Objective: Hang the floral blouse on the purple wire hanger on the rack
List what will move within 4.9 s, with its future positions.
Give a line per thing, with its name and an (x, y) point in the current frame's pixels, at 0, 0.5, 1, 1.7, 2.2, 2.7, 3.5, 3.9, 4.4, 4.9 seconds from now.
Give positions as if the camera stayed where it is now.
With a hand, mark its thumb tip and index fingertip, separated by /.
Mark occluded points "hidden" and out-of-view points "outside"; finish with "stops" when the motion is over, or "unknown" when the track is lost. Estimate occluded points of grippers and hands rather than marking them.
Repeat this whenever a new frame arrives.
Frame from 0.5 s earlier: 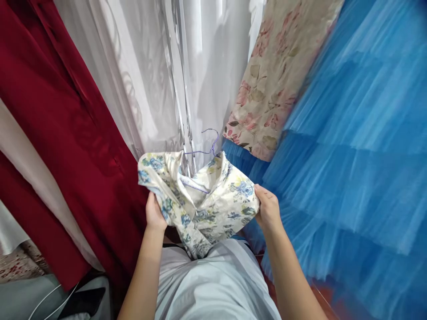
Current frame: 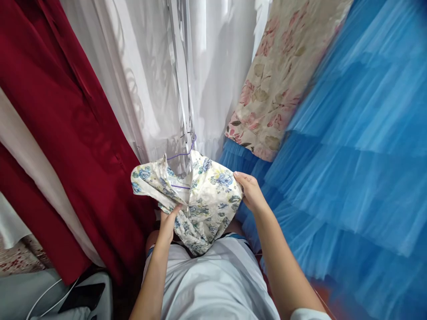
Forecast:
white and blue floral blouse: (193, 200) (197, 202) (196, 201) (201, 199) (198, 195) (200, 206) (203, 196) (209, 201) (222, 206) (213, 234)
purple wire hanger: (187, 163) (200, 172) stops
left hand: (180, 204)/(173, 196) (187, 223)/(183, 213) (187, 226)/(181, 215) (202, 222)/(204, 223) (203, 214)/(205, 211) (201, 179)/(202, 179) (156, 192)/(157, 194) (185, 196)/(187, 196) (210, 201)/(213, 202) (204, 203)/(216, 213)
right hand: (234, 173)/(232, 182) (202, 212)/(203, 217) (202, 214)/(203, 220) (202, 205)/(204, 214) (203, 171)/(203, 176) (204, 177)/(206, 184) (201, 202)/(204, 207) (219, 208)/(222, 213) (211, 199)/(211, 208) (214, 218)/(207, 216)

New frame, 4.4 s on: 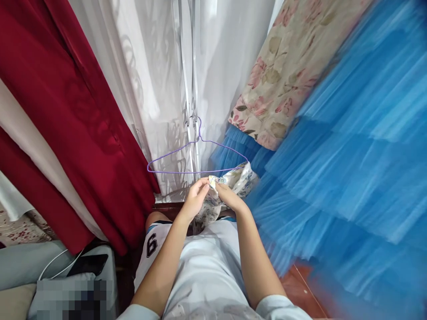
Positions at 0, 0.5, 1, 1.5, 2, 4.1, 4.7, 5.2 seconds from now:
white and blue floral blouse: (222, 191) (212, 216) (219, 218) (215, 216) (192, 189) (198, 181) hidden hidden
purple wire hanger: (199, 155) (199, 155) (199, 155) (199, 155) (199, 155) (205, 130) hidden hidden
left hand: (210, 186)/(213, 186) (204, 187)/(215, 198) (196, 218)/(191, 215) (170, 198)/(170, 201) (155, 158)/(158, 161) (156, 161)/(143, 144) unknown
right hand: (211, 184)/(211, 193) (214, 201)/(207, 199) (244, 199)/(244, 200) (248, 198)/(245, 201) (219, 163)/(219, 164) (250, 157)/(242, 156) (236, 247)/(204, 221) (215, 218)/(202, 215)

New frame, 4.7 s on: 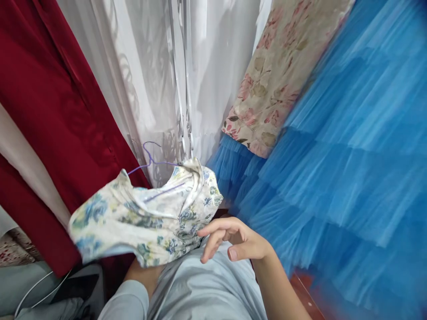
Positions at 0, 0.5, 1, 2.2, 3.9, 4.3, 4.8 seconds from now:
white and blue floral blouse: hidden hidden (181, 197) (183, 194) (198, 207) (206, 228) (206, 206)
right hand: (231, 260)/(199, 233) (211, 229)/(198, 227) (191, 208)/(193, 212) (186, 166)/(188, 173) (187, 220)/(186, 208) (205, 213)/(209, 215) (221, 167)/(221, 166)

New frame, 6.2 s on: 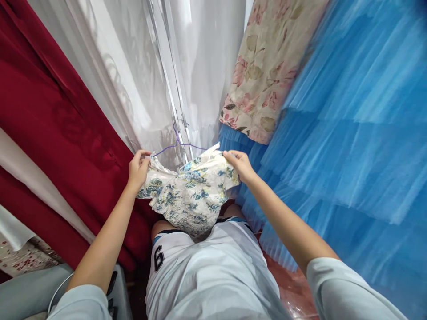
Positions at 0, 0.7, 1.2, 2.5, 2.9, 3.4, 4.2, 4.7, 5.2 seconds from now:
white and blue floral blouse: (191, 191) (136, 243) (200, 190) (195, 189) (197, 185) (197, 187) (198, 193) (199, 187) (209, 188)
purple wire hanger: (181, 151) (145, 193) (203, 144) (196, 156) stops
left hand: (151, 158)/(151, 153) (176, 159)/(185, 171) unknown
right hand: (224, 152)/(228, 160) (201, 184)/(199, 181) (245, 159)/(240, 165) (196, 209)/(197, 216) (202, 200)/(201, 206) (200, 164)/(198, 168) (201, 168)/(200, 174) (203, 179)/(202, 185) (217, 177)/(217, 182)

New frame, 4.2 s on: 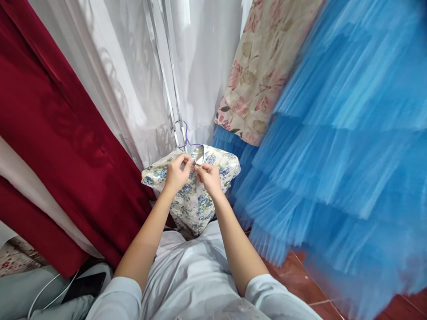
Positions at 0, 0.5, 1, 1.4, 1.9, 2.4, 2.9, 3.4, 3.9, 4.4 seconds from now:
white and blue floral blouse: (192, 191) (193, 186) (202, 188) (211, 180) (208, 210) (212, 216) (184, 199) (181, 199) (182, 200) (187, 199)
left hand: (193, 161)/(193, 162) (154, 149)/(155, 151) (170, 189)/(172, 191) (200, 184)/(203, 186) (203, 200)/(208, 207) (177, 217)/(178, 217) (143, 183)/(146, 182) (142, 181)/(144, 173) (148, 173)/(152, 176) (169, 157)/(167, 152)
right hand: (196, 167)/(194, 173) (197, 178)/(196, 184) (210, 177)/(211, 181) (209, 187)/(204, 191) (213, 194)/(207, 195) (225, 197)/(224, 196) (207, 171)/(202, 159) (204, 171)/(202, 172) (203, 174)/(203, 177) (208, 178)/(203, 176)

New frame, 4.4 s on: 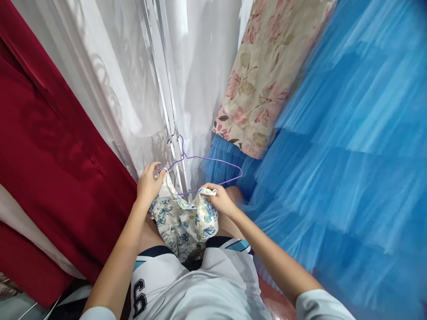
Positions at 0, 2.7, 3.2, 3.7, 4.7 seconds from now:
white and blue floral blouse: (183, 220) hidden hidden (176, 210) (177, 207)
purple wire hanger: (190, 172) hidden hidden (172, 176) (172, 176)
right hand: (206, 196)/(201, 193) outside/(157, 278) (192, 276)/(185, 270) (191, 225)/(194, 226) (184, 231)/(185, 237)

